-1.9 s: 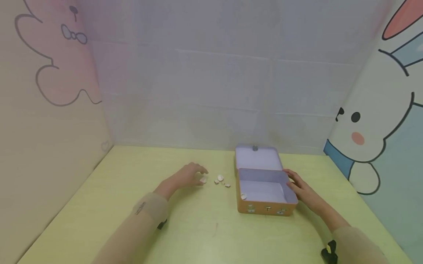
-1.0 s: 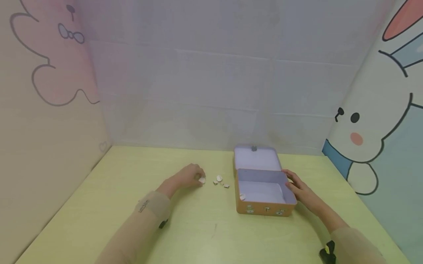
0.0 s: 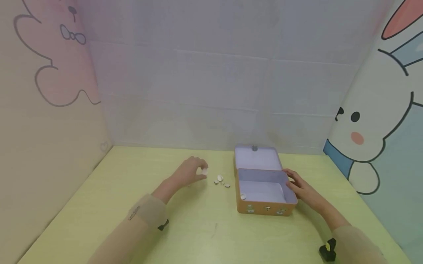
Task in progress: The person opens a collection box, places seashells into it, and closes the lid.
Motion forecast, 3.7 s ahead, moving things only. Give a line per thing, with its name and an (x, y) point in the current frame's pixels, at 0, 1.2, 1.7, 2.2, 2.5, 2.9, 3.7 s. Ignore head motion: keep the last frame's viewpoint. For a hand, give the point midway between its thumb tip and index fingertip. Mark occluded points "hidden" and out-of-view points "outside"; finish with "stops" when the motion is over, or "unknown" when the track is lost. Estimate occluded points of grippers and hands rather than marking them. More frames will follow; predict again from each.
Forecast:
large white seashell: (205, 172) (233, 170) (243, 171) (252, 175) (254, 182) (254, 190) (254, 190)
left hand: (206, 173) (234, 172) (244, 172) (251, 176) (254, 181) (253, 180) (242, 174)

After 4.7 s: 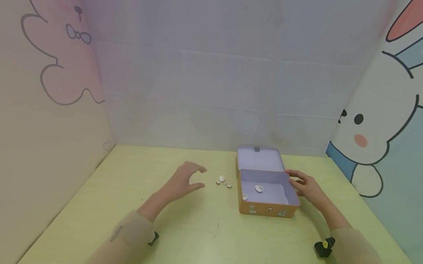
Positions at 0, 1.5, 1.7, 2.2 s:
left hand: (204, 178) (190, 188) stops

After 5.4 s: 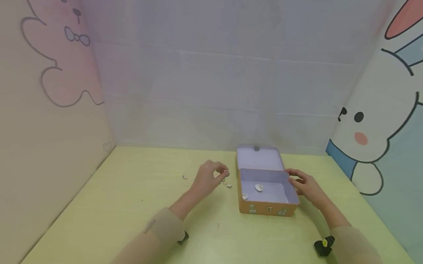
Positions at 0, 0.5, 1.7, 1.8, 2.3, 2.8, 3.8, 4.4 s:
small white seashell: (227, 173) (244, 172) (243, 184) stops
left hand: (227, 172) (245, 172) (246, 172) (244, 172) (229, 168) (207, 166) (184, 174) (185, 174)

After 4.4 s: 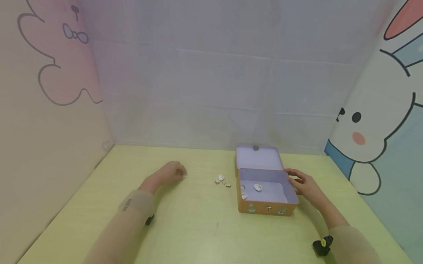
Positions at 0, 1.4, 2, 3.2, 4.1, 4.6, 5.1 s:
tiny pale seashell: (184, 176) (183, 171) (193, 167) (237, 177) (254, 191) (253, 197) (253, 197)
left hand: (184, 176) (182, 172) (192, 169) (236, 177) (253, 191) (244, 181) (228, 175)

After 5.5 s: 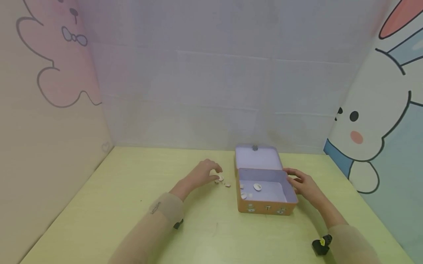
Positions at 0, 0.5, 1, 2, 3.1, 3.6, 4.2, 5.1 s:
small white seashell: (217, 182) (217, 181) (217, 180) (223, 173) (243, 176) (250, 180) (250, 195) (250, 195)
left hand: (219, 175) (217, 179) (216, 182) (223, 174) (243, 176) (248, 180) (243, 175) (225, 167)

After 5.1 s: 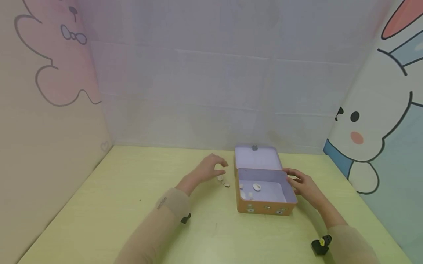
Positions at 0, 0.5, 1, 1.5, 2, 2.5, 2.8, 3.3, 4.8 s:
oval white seashell: (220, 178) (220, 178) (220, 178) (219, 178) (218, 179) (220, 177) (222, 173) (226, 172) (249, 185)
left hand: (225, 170) (220, 175) (220, 179) (218, 180) (217, 181) (221, 178) (222, 175) (228, 174) (250, 187)

